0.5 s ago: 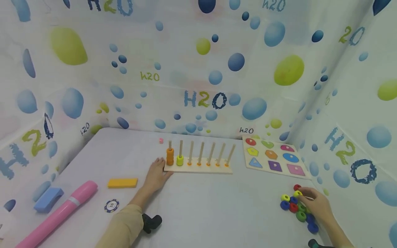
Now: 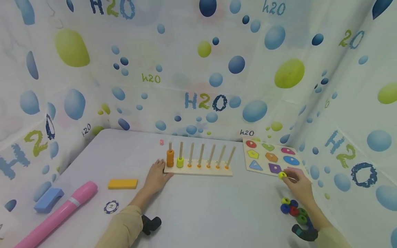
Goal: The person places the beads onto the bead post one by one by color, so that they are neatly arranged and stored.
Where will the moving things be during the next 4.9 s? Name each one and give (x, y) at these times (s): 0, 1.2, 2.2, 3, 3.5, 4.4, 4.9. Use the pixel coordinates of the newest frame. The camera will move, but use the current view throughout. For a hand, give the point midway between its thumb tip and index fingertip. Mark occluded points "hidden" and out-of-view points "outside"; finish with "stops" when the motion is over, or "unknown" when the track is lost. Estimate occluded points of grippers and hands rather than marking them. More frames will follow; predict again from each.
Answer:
yellow bead: (282, 175) (196, 143) (181, 157) stops
right hand: (277, 173) (192, 141) (179, 140) (206, 141) (236, 156) (275, 187) (281, 199)

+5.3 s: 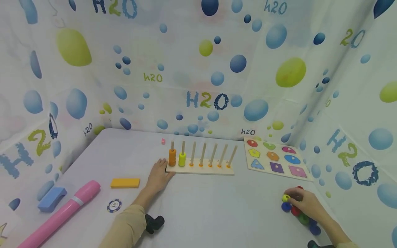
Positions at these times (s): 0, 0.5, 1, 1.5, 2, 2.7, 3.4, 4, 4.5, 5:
yellow bead: (286, 198) (277, 176) (246, 152) (213, 144) (188, 139) (183, 153) stops
right hand: (280, 195) (272, 173) (242, 151) (209, 141) (184, 138) (182, 139) (212, 145) (257, 165) (289, 186) (312, 201)

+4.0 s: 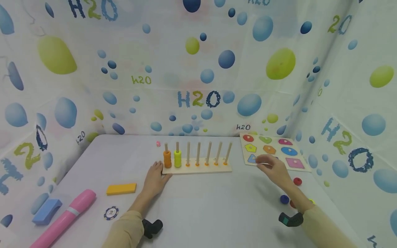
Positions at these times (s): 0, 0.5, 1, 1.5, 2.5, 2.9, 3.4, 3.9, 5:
yellow bead: (312, 201) (312, 201) (312, 201) (308, 200) (258, 154) (222, 141) (185, 141) (178, 141) (177, 150)
right hand: (252, 161) (286, 179) (311, 193) (303, 195) (256, 152) (218, 139) (180, 139) (171, 139) (224, 132)

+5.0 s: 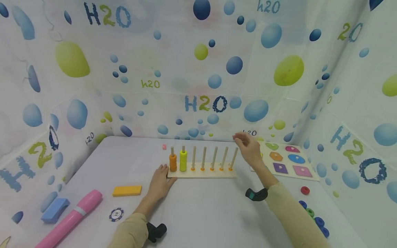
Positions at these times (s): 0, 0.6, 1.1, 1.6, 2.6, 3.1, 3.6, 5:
red bead: (305, 191) hidden hidden (306, 188) (247, 146) (203, 144) (195, 145) (193, 167)
right hand: (230, 137) (271, 159) (295, 178) (296, 185) (241, 145) (197, 142) (188, 144) (233, 144)

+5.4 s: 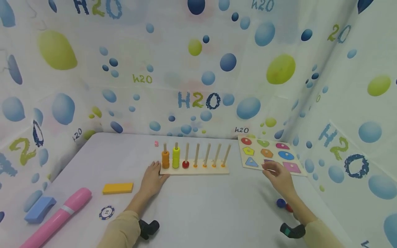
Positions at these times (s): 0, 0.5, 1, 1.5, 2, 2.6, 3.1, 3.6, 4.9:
red bead: (289, 207) (289, 207) (291, 206) (282, 190) (241, 163) (208, 143) (190, 142) (186, 161) (186, 161)
right hand: (259, 167) (277, 193) (283, 203) (274, 186) (236, 160) (201, 140) (182, 140) (182, 139) (247, 166)

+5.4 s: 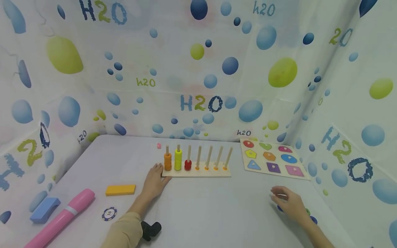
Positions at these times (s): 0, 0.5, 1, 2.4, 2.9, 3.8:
blue bead: (280, 208) (283, 208) (270, 193) (202, 145) (197, 166) (197, 166)
right hand: (267, 192) (272, 204) (261, 189) (195, 143) (194, 144) (241, 149)

